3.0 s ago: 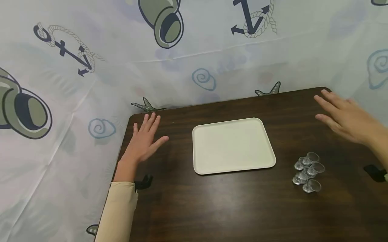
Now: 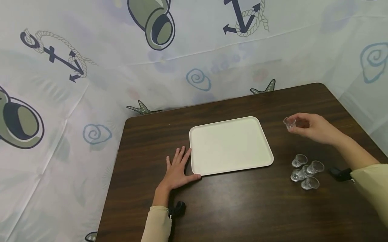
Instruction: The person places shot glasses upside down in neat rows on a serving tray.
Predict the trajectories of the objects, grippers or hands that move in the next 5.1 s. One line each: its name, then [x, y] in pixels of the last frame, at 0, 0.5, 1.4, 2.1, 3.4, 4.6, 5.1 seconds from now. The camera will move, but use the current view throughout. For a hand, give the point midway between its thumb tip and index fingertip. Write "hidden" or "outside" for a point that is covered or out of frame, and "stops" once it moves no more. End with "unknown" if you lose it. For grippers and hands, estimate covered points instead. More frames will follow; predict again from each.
clear shot glass: [290, 124] [261, 123] hidden hidden [247, 126] stops
clear shot glass: [316, 167] hidden hidden hidden [315, 166] [319, 146] [289, 131]
right hand: [282, 126] [256, 123] [242, 128] [241, 128] [310, 162] [308, 148] [280, 134]

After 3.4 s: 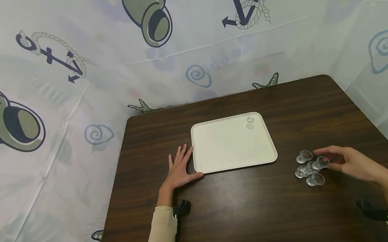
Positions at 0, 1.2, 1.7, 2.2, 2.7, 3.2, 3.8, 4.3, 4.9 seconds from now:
clear shot glass: [321, 163] [325, 143] [293, 127] [263, 131] hidden hidden [255, 134] stops
right hand: [315, 159] [313, 144] [284, 130] [263, 129] [254, 130] [252, 134] [253, 133] [280, 134] [299, 155]

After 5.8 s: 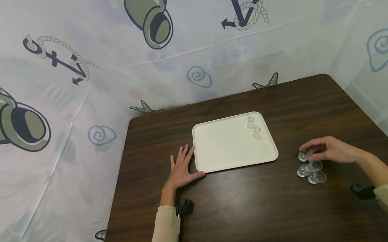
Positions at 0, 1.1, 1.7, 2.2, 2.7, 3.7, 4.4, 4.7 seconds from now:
clear shot glass: [305, 155] [287, 130] [265, 140] hidden hidden [262, 144] stops
right hand: [299, 154] [280, 133] [263, 140] [262, 143] [261, 143] [257, 143] [294, 148] [308, 157]

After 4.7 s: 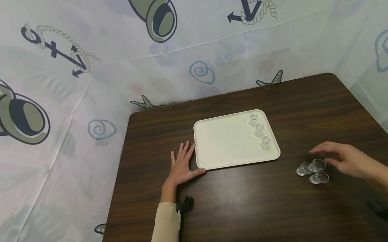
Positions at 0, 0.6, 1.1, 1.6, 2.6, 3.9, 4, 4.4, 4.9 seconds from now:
clear shot glass: [317, 165] [317, 165] [317, 165] [318, 160] [250, 124] hidden hidden hidden [239, 124]
right hand: [311, 157] [307, 167] [306, 167] [307, 160] [245, 125] [233, 125] [233, 125] [233, 121] [246, 123]

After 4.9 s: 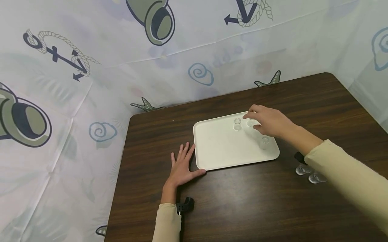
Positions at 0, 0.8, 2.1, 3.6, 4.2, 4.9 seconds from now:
clear shot glass: [303, 169] [303, 169] [298, 168] [283, 122] [252, 125] hidden
right hand: [244, 124] [292, 152] [291, 169] [278, 124] [247, 127] [240, 131]

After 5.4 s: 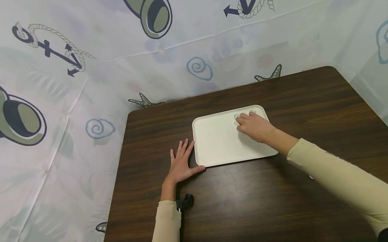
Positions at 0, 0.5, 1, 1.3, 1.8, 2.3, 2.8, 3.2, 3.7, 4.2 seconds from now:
clear shot glass: [311, 177] [311, 177] [311, 177] [311, 177] [311, 177] [311, 177] [318, 172] [314, 169] [311, 164] [307, 152]
right hand: [240, 129] [237, 130] [243, 124] [257, 122] [291, 134] [311, 159] [306, 171] [305, 171] [304, 166] [301, 155]

